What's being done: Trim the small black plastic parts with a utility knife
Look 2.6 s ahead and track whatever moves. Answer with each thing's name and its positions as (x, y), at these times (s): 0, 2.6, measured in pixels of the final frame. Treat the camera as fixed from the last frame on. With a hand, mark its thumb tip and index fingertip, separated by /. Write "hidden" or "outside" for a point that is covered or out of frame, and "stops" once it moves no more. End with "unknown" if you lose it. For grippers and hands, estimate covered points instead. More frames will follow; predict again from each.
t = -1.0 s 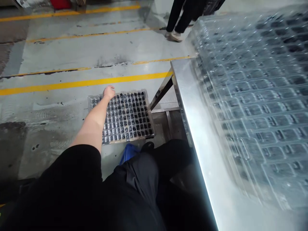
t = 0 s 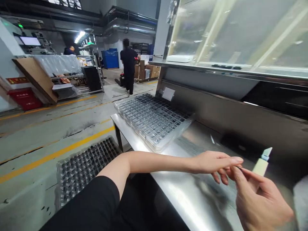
utility knife with cream handle: (261, 167) (242, 171)
left hand: (245, 162)/(241, 171) (236, 173)/(227, 178)
right hand: (234, 168)/(239, 167) (229, 177)/(229, 175)

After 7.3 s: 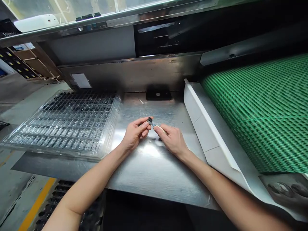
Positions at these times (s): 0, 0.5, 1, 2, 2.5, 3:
utility knife with cream handle: (158, 128) (159, 126) (159, 127) (167, 126) (159, 130) (160, 130)
left hand: (151, 121)/(153, 117) (150, 121)/(152, 118) (151, 121)/(153, 118) (137, 115)/(142, 117) (67, 104)/(68, 103) (55, 87)/(65, 91)
right hand: (155, 126)/(166, 136) (157, 125)/(168, 135) (156, 124)/(167, 135) (157, 126)/(160, 129) (153, 131)/(162, 137) (153, 130)/(160, 136)

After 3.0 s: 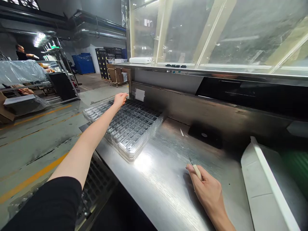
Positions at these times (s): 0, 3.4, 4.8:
utility knife with cream handle: (196, 171) (212, 172) (195, 164)
small black plastic part: hidden (194, 165) (192, 153)
left hand: (128, 92)/(131, 96) (194, 166)/(198, 164) (191, 153)/(194, 151)
right hand: (189, 166)/(192, 177) (194, 164)/(196, 170) (198, 164)/(196, 179)

